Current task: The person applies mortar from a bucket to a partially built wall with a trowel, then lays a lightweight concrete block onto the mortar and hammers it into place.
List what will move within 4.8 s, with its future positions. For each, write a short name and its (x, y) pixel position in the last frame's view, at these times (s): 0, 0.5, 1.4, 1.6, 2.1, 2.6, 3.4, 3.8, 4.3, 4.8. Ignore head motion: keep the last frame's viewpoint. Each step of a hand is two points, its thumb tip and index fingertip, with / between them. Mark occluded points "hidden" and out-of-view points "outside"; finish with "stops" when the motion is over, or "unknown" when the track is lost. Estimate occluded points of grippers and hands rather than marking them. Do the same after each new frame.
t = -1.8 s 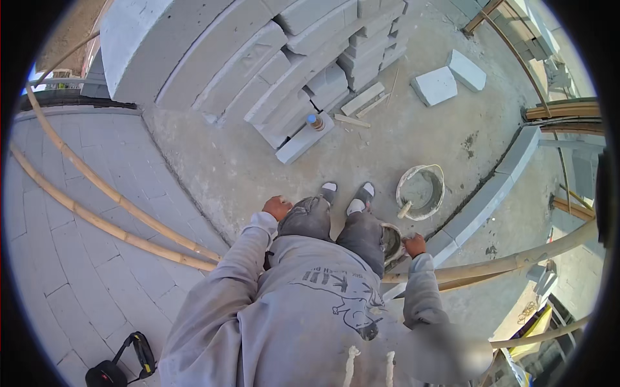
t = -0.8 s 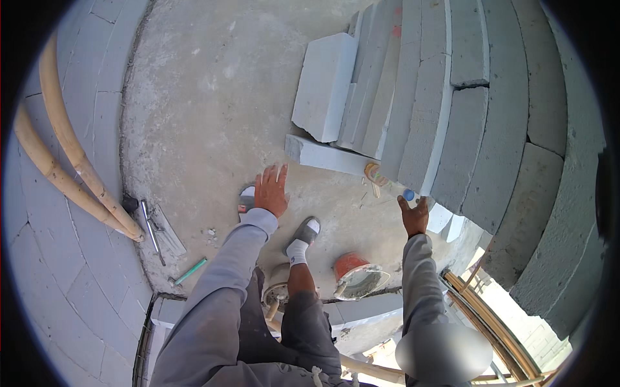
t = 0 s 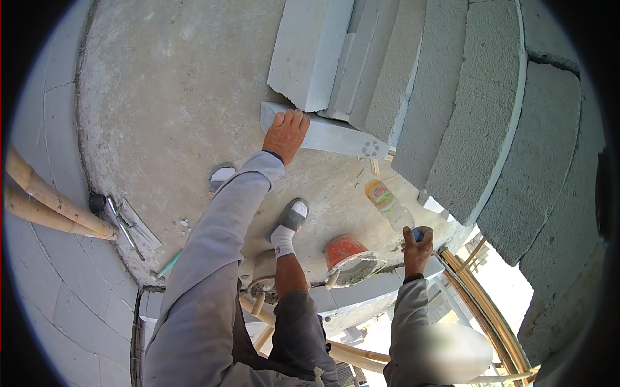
light grey concrete block: (327, 134) (256, 155) (225, 204) (218, 237) (284, 259) (391, 303) (410, 302) (433, 295) (435, 260) (424, 251)
plastic bottle with blue cap: (392, 208) (366, 171) (356, 132) stops
left hand: (296, 131)/(305, 115) (200, 182)/(201, 151) (204, 238)/(207, 233) (184, 295)/(194, 277) (175, 277)/(160, 263) (352, 282)/(338, 256) (443, 286)/(442, 267) (479, 277)/(480, 264) (466, 241)/(464, 233) (452, 246)/(449, 239)
right hand: (407, 229)/(416, 233) (373, 184)/(382, 185) (303, 243)/(305, 247) (293, 232)/(272, 241) (316, 296)/(311, 282) (406, 339)/(394, 328) (421, 322)/(409, 316) (441, 312)/(430, 313) (438, 271)/(435, 274) (418, 265)/(422, 269)

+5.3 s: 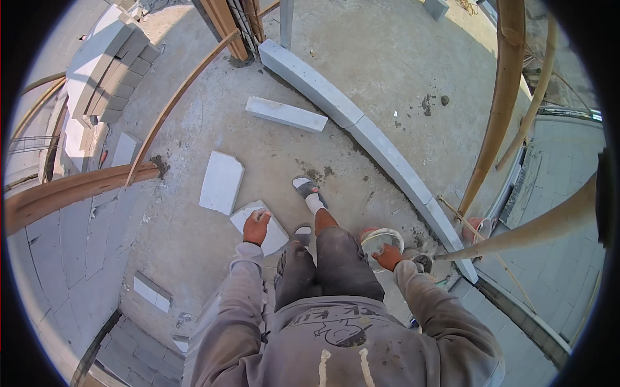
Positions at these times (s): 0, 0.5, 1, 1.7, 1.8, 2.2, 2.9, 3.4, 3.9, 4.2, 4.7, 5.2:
left hand: (268, 213)/(264, 213) (323, 241)/(317, 236) (377, 239)/(372, 239) (365, 281)/(354, 276) (352, 281)/(339, 276) (300, 300)/(296, 290) (225, 299)/(225, 298) (186, 292)/(190, 292) (144, 344)/(147, 342) (164, 348)/(169, 346) (169, 352)/(174, 348) (163, 310)/(165, 303)
right hand: (373, 253)/(380, 247) (373, 324)/(369, 327) (379, 340)/(376, 340) (418, 312)/(417, 312) (420, 309)/(419, 309) (422, 275)/(420, 279) (254, 115)/(257, 113) (162, 190)/(164, 188) (112, 253)/(113, 252) (115, 295)/(115, 293) (138, 356)/(138, 355) (160, 349)/(158, 347)

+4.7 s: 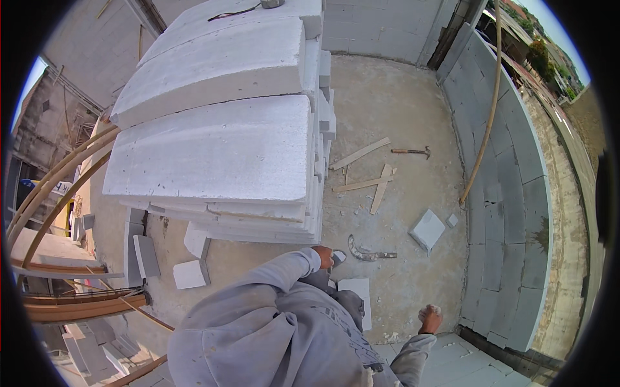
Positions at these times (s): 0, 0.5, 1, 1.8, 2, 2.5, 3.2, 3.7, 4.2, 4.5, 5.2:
mortar bucket with yellow handle: (177, 151) (177, 151) (177, 151) (177, 151) (177, 151) (172, 136) (262, 61) (333, 37) (411, 70) (429, 88) (430, 88)
trowel with wooden handle: (181, 136) (181, 136) (181, 136) (181, 136) (181, 136) (181, 136) (181, 136) (181, 136) (181, 136) (181, 136) (435, 94)
left hand: (334, 264)/(331, 256) (255, 285)/(252, 284) (169, 284)/(171, 285) (141, 238)/(143, 240) (125, 187)/(128, 191) (134, 152)/(136, 155) (207, 59)/(207, 60) (289, 22)/(290, 25) (340, 36)/(339, 38) (388, 40)/(389, 43) (393, 66)/(390, 66)
right hand: (428, 307)/(426, 308) (364, 276)/(365, 281) (189, 248)/(197, 246) (174, 175)/(177, 171) (170, 170)/(173, 168) (169, 138)/(173, 139) (251, 60)/(255, 65) (350, 28)/(353, 33) (410, 62)/(409, 65) (424, 73)/(422, 77) (435, 96)/(439, 98)

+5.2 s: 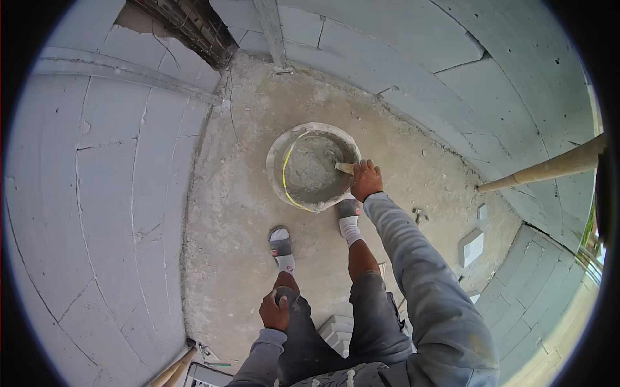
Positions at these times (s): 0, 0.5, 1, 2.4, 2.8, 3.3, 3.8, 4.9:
left hand: (285, 297)/(275, 289) (300, 299)/(285, 291) (312, 292)/(296, 288) (299, 304)/(291, 301) (218, 306)/(216, 304) (225, 303)/(220, 297) (228, 287)/(222, 282) (131, 184)/(131, 183)
right hand: (352, 179)/(357, 164) (362, 174)/(361, 164) (365, 187)/(366, 178) unknown

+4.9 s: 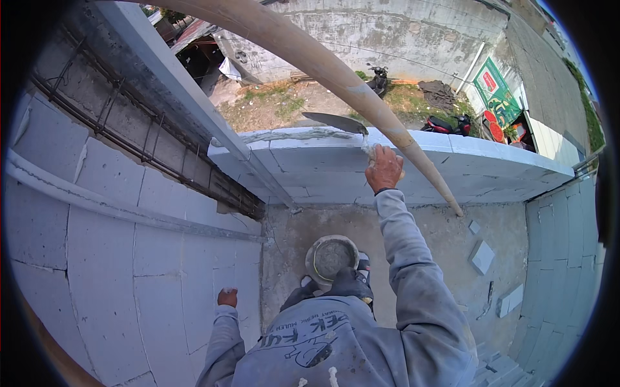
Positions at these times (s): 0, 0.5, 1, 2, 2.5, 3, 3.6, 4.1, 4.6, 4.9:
trowel with wooden handle: (344, 125) (348, 122) (329, 123) (338, 263) (346, 265) (415, 226) (405, 111) (318, 120) (283, 119) (373, 75)
left hand: (235, 289)/(233, 290) (273, 287)/(267, 283) (290, 295)/(284, 294) (342, 358)/(341, 359) (311, 333)/(308, 331) (302, 315)/(300, 314) (318, 308)/(316, 308) (335, 316)/(333, 317) (335, 315)/(332, 317) (322, 315)/(320, 316)
right hand: (375, 162)/(375, 149) (375, 163)/(376, 150) (356, 161)/(361, 152) (351, 267)/(352, 263) (372, 277)/(371, 273) (464, 242)/(458, 237) (444, 128)/(439, 122) (351, 117)/(351, 113) (319, 114)/(316, 107) (402, 91)/(403, 87)

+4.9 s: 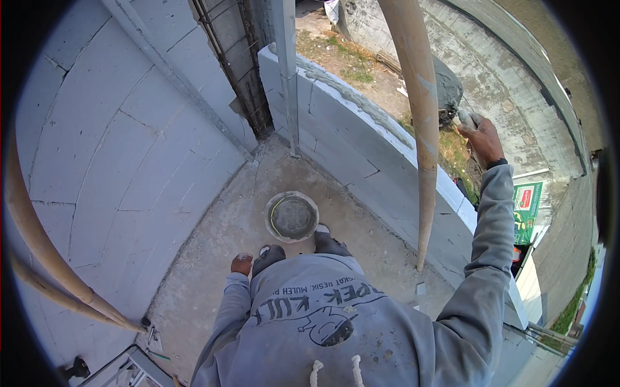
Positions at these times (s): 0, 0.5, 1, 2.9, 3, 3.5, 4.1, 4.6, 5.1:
trowel with wooden handle: (449, 94) (370, 259) (288, 229) hidden hidden hidden hidden hidden hidden
thin wire tie with guide string: hidden hidden hidden (300, 68) (292, 86) (263, 68) (261, 45) (299, 37) (288, 25)
left hand: (249, 255)/(247, 254) (209, 238)/(207, 238) (218, 206)/(219, 204) (285, 52)/(285, 52) (278, 61)/(275, 62) (270, 43)/(270, 47) (267, 14)/(270, 20) (269, 27)/(272, 33) (283, 1)/(301, 3)
right hand: (460, 128)/(463, 126) (372, 290)/(374, 291) (315, 217)/(315, 216) (299, 70)/(302, 72) (298, 88)/(299, 91) (258, 69)/(262, 70) (254, 47)/(259, 50) (318, 35)/(317, 42) (304, 9)/(307, 13)

